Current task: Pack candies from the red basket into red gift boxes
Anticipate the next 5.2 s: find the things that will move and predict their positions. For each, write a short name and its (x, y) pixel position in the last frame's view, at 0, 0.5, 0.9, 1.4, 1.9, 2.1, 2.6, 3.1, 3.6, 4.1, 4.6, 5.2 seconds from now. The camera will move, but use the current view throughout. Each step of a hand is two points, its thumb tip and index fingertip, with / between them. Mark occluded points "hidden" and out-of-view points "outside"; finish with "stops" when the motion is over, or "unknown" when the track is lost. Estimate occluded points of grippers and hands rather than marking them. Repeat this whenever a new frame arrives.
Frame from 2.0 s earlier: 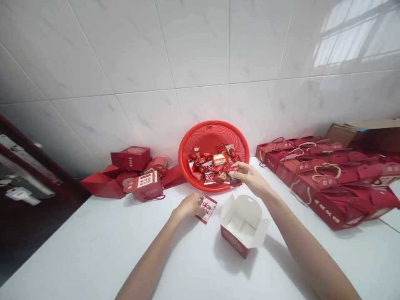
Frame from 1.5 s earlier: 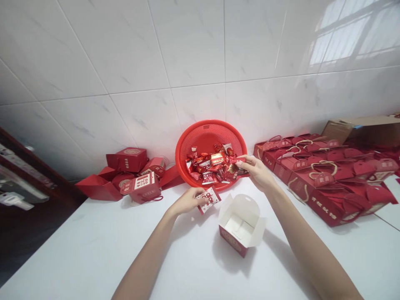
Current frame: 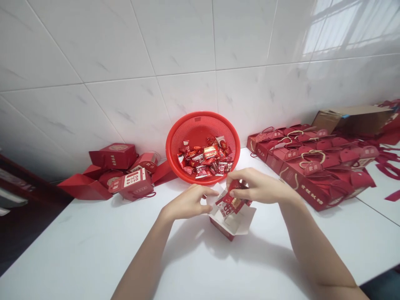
white and red candy packet: (226, 206) (216, 211) (219, 210) (219, 210) (219, 210) (219, 210) (219, 210) (219, 210) (219, 210) hidden hidden hidden
bunch of red wrapped candies: (239, 196) (224, 213) (229, 215) (229, 215) (229, 215) (229, 215) (229, 215) (229, 215) (229, 215) (229, 215) hidden hidden
small red wrapped candy: hidden hidden hidden hidden (210, 141) (224, 151) (227, 177) (224, 210) (224, 210) (224, 210) hidden hidden
left hand: (217, 210)/(223, 203) (206, 210)/(218, 200) (212, 208)/(221, 197) (202, 145)/(206, 142) (209, 137)/(211, 139) (221, 146)/(221, 150) (223, 181)/(223, 182) (214, 188)/(216, 189) (217, 205)/(219, 193) (221, 207)/(224, 193) (221, 224)/(223, 209) (226, 206)/(220, 200)
right hand: (233, 191)/(235, 194) (227, 205)/(223, 212) (230, 199)/(224, 203) (235, 185)/(229, 186) (237, 177)/(233, 178) (238, 157)/(234, 150) (230, 171)/(231, 176) (231, 186)/(226, 187) (245, 212)/(234, 189) (240, 198)/(232, 184) (225, 199)/(228, 193) (233, 197)/(224, 195)

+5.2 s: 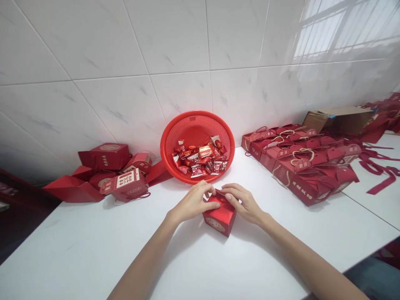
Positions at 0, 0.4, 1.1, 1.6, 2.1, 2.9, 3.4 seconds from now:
red gift box with shiny lid: (221, 215) (220, 215) (220, 203) (227, 192) (251, 213) (366, 200) (358, 200)
left hand: (221, 204)/(214, 199) (222, 207)/(218, 203) (222, 205)/(217, 198) (224, 193)/(225, 189) (236, 218)/(238, 199) (237, 218)/(241, 214) (233, 219)/(238, 216)
right hand: (227, 194)/(219, 194) (226, 200)/(217, 196) (224, 207)/(218, 190) (224, 202)/(225, 186) (250, 220)/(251, 202) (356, 194)/(371, 192) (366, 185)/(387, 176)

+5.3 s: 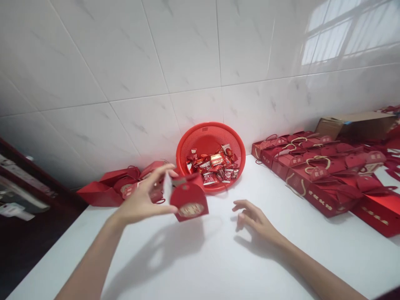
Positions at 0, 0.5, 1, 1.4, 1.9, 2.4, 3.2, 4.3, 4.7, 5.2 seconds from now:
red gift box with cord handles: (188, 197) (236, 214) (236, 214) (236, 216) (234, 219) stops
left hand: (179, 205)/(175, 169) (230, 232)/(223, 223) (223, 219)/(233, 202) (222, 223)/(226, 189) (225, 217)/(219, 192) (234, 243)/(219, 197) (204, 171)/(203, 169) (202, 157)/(203, 156) (205, 155)/(206, 154) (225, 157)/(228, 154)
right hand: (239, 214)/(233, 206) (239, 211)/(238, 193) (240, 219)/(232, 191) (234, 218)/(228, 185) (250, 203)/(239, 194) (247, 203)/(238, 196) (256, 189)/(249, 194) (250, 197)/(246, 201) stops

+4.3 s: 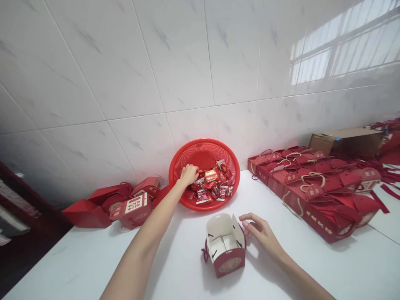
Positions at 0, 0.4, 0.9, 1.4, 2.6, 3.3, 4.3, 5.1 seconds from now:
red and gold candy packet: hidden hidden hidden (221, 165) (250, 213) (254, 216) (253, 215) (264, 211)
dark red patterned candy packet: hidden hidden hidden hidden hidden hidden (209, 164) (247, 205)
left hand: (197, 173)/(198, 172) (199, 171)/(201, 170) (220, 173)/(223, 170) (231, 179)/(227, 174) (260, 207)/(249, 208) (192, 168)/(195, 165) (203, 162)/(207, 161) (240, 212)/(242, 216)
right hand: (243, 219)/(240, 222) (243, 221)/(240, 223) (243, 220)/(240, 221) (243, 222)/(240, 220) (250, 212)/(249, 211) (252, 214)/(250, 212) (249, 213)/(249, 216) (257, 205)/(251, 196)

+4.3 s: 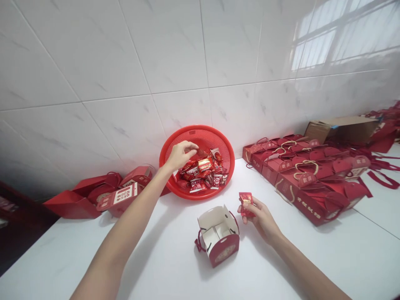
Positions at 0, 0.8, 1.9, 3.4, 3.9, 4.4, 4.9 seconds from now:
red and gold candy packet: (246, 204) (256, 199) (258, 205) stops
dark red patterned candy packet: (201, 153) (240, 194) (241, 204) stops
orange-red candy packet: hidden hidden hidden hidden hidden (195, 175) (214, 210)
left hand: (195, 151)/(199, 150) (233, 201)/(235, 205) (183, 168)/(186, 169) (185, 161)/(190, 161) (193, 178)/(194, 177) (195, 177)/(198, 177) (216, 209)/(221, 205)
right hand: (242, 202)/(241, 204) (250, 195)/(245, 185) (245, 199)/(247, 200) (243, 203)/(244, 202) stops

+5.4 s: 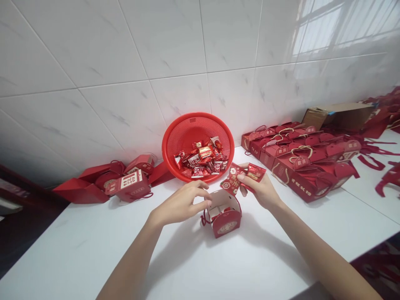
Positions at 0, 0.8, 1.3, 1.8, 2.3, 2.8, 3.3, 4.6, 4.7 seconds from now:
red gift box with cord handles: (224, 215) (223, 212) (214, 199) (215, 199) (215, 197) (216, 196) (218, 198) (208, 201) (208, 199)
left hand: (213, 201)/(213, 204) (203, 201)/(218, 192) (205, 188)/(207, 186) (205, 188)/(212, 176) (207, 187)/(211, 170) (213, 191)/(215, 189) (214, 191)/(218, 191) (197, 176)/(207, 161) (204, 181)/(208, 162)
right hand: (237, 175)/(237, 171) (209, 187)/(210, 186) (222, 186)/(222, 181) (218, 201)/(215, 194) (222, 195)/(221, 186) (228, 185)/(225, 177) (227, 192)/(225, 186) (198, 178)/(212, 180) (201, 173)/(212, 177)

